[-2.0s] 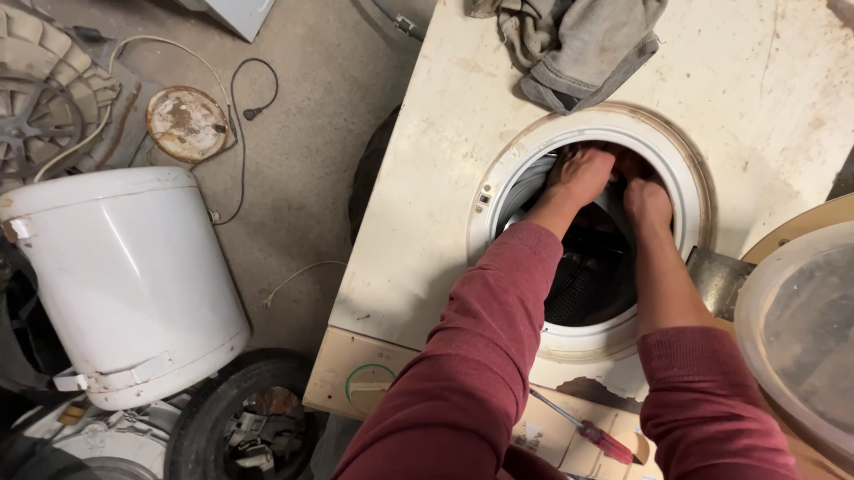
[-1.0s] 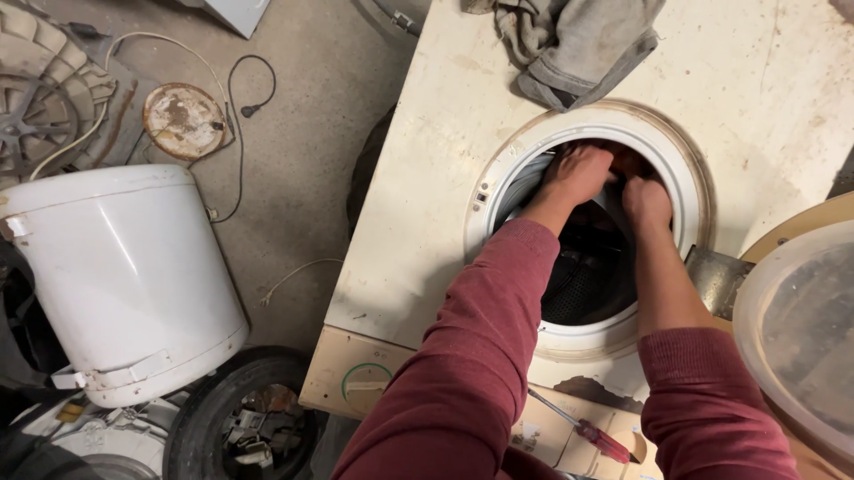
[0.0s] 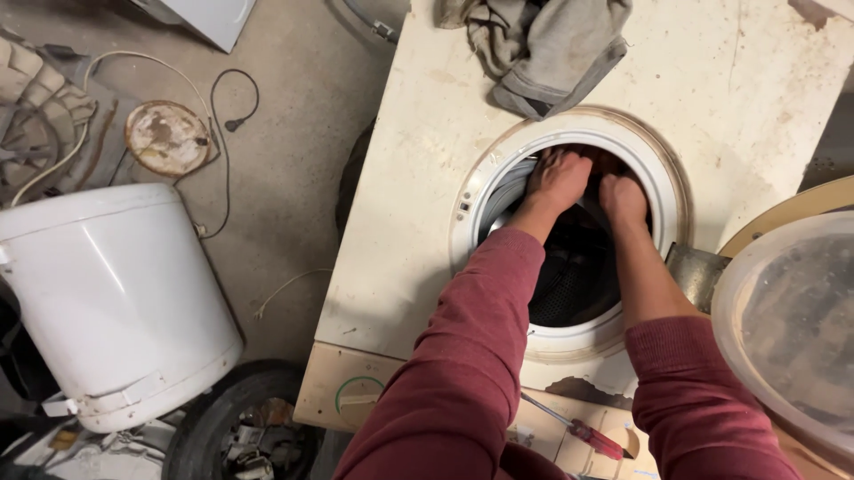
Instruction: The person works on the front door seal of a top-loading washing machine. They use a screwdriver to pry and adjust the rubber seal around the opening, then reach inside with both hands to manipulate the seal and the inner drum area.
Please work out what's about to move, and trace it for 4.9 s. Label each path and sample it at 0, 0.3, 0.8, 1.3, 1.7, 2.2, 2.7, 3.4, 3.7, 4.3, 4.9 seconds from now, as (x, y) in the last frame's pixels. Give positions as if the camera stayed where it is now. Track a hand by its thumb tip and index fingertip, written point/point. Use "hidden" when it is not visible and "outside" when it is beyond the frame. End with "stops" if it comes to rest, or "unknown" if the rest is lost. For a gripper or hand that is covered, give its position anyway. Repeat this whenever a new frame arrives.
orange-handled screwdriver: (604, 163) (607, 163) (603, 169) (607, 167) (610, 172) (609, 170) (611, 171) (614, 179) (569, 268) (568, 269) (562, 275)
grey rubber door seal: (508, 191) (510, 189) (508, 193) (511, 191) (513, 195) (514, 193) (514, 194) (513, 198) (582, 166) (573, 148) (540, 169)
left hand: (584, 166)/(583, 165) (578, 171)/(583, 172) (589, 175)/(588, 167) (578, 170)/(579, 171) (583, 170)/(585, 169) (582, 173)/(584, 174) (584, 168)/(585, 169) (601, 174)/(603, 160) (559, 257)/(570, 247) (557, 264)/(555, 257) (551, 265)/(550, 260)
right hand: (613, 177)/(630, 171) (607, 176)/(623, 169) (607, 177)/(624, 169) (604, 180)/(623, 172) (606, 179)/(625, 173) (607, 182)/(621, 179) (613, 177)/(628, 171) (612, 183)/(629, 172) (608, 247)/(608, 223) (597, 188)/(609, 172) (561, 146)/(562, 143)

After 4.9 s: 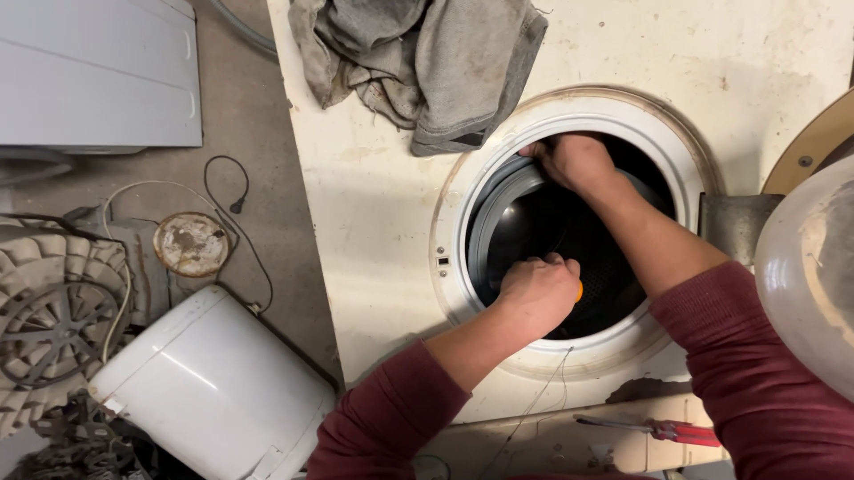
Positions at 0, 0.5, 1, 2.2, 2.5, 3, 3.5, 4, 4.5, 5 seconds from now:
orange-handled screwdriver: (575, 289) (574, 291) (570, 291) (562, 300) (562, 301) (560, 309) (562, 305) (562, 309) (564, 308) (559, 302)
grey rubber door seal: (514, 183) (503, 183) (568, 166) (540, 164) (537, 164) (548, 158) (526, 158) stops
left hand: (560, 284)/(559, 275) (556, 286)/(557, 273) (557, 282)/(557, 274) (546, 292)/(545, 291) (544, 294)/(544, 292) (547, 299)/(544, 301) (556, 303)/(548, 305) (552, 308)/(544, 309) (554, 303)/(548, 303) (546, 297)/(543, 295)
right hand: (528, 147)/(531, 139) (515, 147)/(526, 135) (501, 212)/(475, 188) (465, 222)/(450, 212) (467, 225)/(465, 219) (491, 231)/(472, 207) (454, 209)/(455, 209) (452, 213)/(455, 206) (459, 215)/(460, 207) (462, 216)/(466, 207)

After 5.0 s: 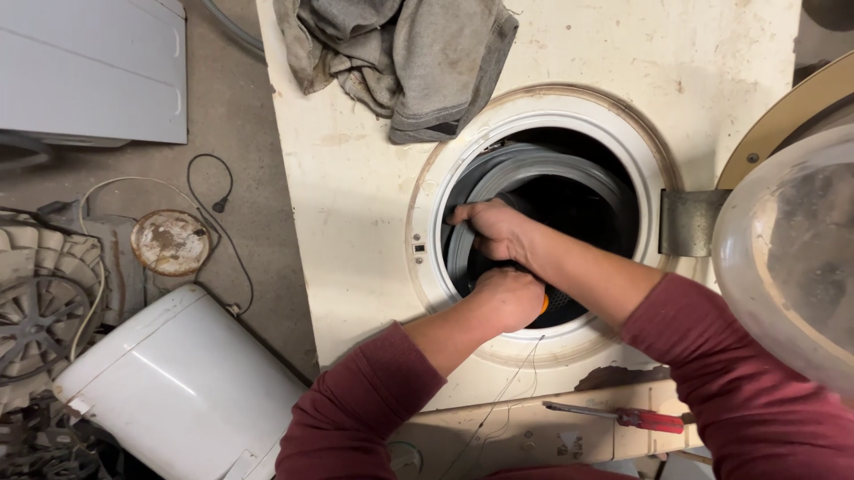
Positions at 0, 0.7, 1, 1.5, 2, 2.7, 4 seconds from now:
orange-handled screwdriver: (542, 303) (541, 312) (541, 316) (529, 313) (535, 314) (534, 314) (572, 271)
grey rubber door seal: (510, 169) (505, 168) (502, 170) (498, 166) (494, 166) (494, 169) (490, 172)
round washer door with glass bowl: (790, 247) (790, 247) (790, 247) (790, 247) (790, 247) (790, 247) (637, 268)
left hand: (529, 298)/(527, 297) (527, 304)/(524, 303) (529, 311)/(522, 313) (515, 311)/(514, 312) (519, 311)/(517, 313) (522, 311)/(515, 313) (585, 282)/(587, 268)
right hand: (450, 218)/(453, 210) (443, 208)/(438, 202) (436, 208)/(429, 199) (435, 213)/(436, 209) (429, 207)/(435, 205) (427, 217)/(427, 195) (611, 433)/(619, 406)

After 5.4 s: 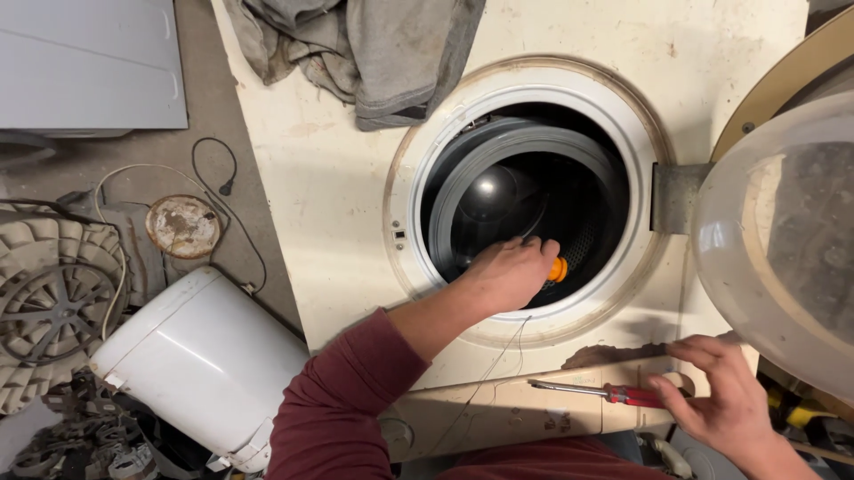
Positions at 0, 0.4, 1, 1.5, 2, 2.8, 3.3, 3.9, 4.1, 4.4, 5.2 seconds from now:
orange-handled screwdriver: (552, 268) (553, 221) (538, 141) hidden hidden hidden hidden hidden hidden hidden hidden
grey rubber door seal: (492, 147) (491, 156) (487, 167) (494, 158) (493, 158) (492, 166) stops
left hand: (531, 269)/(542, 253) (533, 237)/(539, 213) (525, 239)/(520, 226) (524, 252)/(527, 244) (522, 251)/(525, 244) (527, 248)/(529, 241) stops
right hand: (658, 373)/(684, 344) (559, 254)/(582, 205) (542, 133)/(558, 118) (560, 101)/(561, 92) (545, 118)/(556, 98) (532, 122)/(555, 98) (544, 114)/(563, 95) (546, 123)/(569, 103) (558, 114)/(569, 103) (546, 117)/(562, 101) (539, 122)/(564, 109)

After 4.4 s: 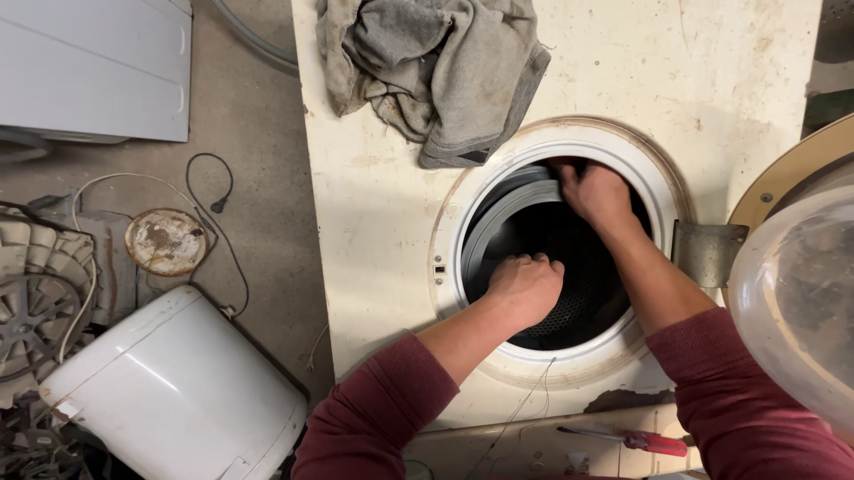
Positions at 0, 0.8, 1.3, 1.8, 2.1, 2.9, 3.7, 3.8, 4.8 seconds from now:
grey rubber door seal: (512, 199) (511, 199) (511, 198) (511, 196) (513, 196) (478, 202) (484, 199) (485, 200) (484, 193)
left hand: (545, 281)/(546, 274) (545, 279)/(546, 273) (543, 280)/(545, 272) (545, 289)/(548, 275) (547, 285)/(551, 273) (565, 163)/(563, 151) (569, 152)/(565, 148) stops
right hand: (564, 163)/(577, 151) (554, 166)/(575, 158) (564, 163)/(579, 147) (572, 167)/(583, 161) (568, 163)/(582, 163) (585, 158)/(583, 147) (583, 149)/(584, 139) (582, 147)/(584, 139) (577, 153)/(590, 132)

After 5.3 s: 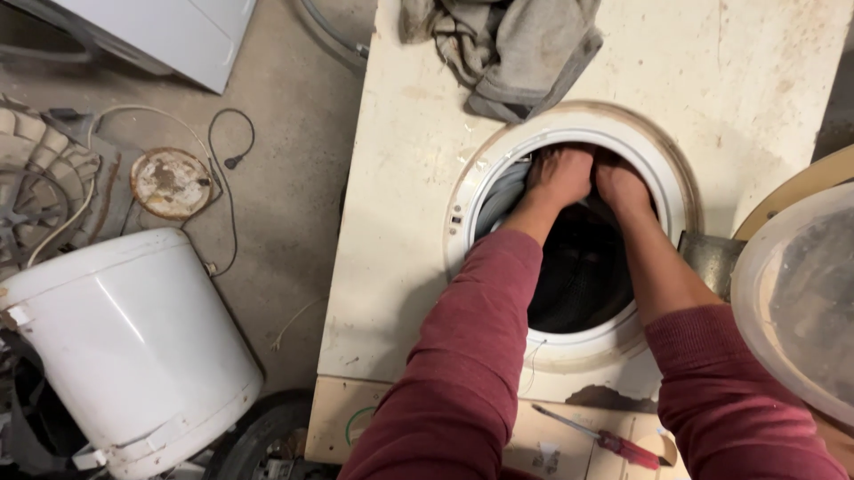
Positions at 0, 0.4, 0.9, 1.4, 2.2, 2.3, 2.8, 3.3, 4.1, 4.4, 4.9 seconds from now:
grey rubber door seal: (502, 196) (500, 197) (505, 197) (508, 194) (512, 183) (511, 185) (512, 184) (514, 185) (513, 185) stops
left hand: (583, 167)/(589, 155) (580, 163)/(579, 164) (574, 160)/(572, 159) (589, 145)/(588, 139) (588, 157)/(585, 163) (585, 158)/(586, 162) (587, 150)/(588, 151) (585, 147)/(585, 144) (596, 144)/(588, 154) (587, 152)/(586, 154) (577, 158)/(579, 161)
right hand: (604, 162)/(609, 148) (593, 158)/(610, 142) (598, 151)/(607, 141) (611, 148)/(614, 143) (611, 152)/(622, 143) (612, 149)/(620, 145) (616, 149)/(622, 151) (615, 159)/(624, 152) (615, 160)/(623, 150) (613, 160)/(619, 145) (607, 163)/(619, 157)

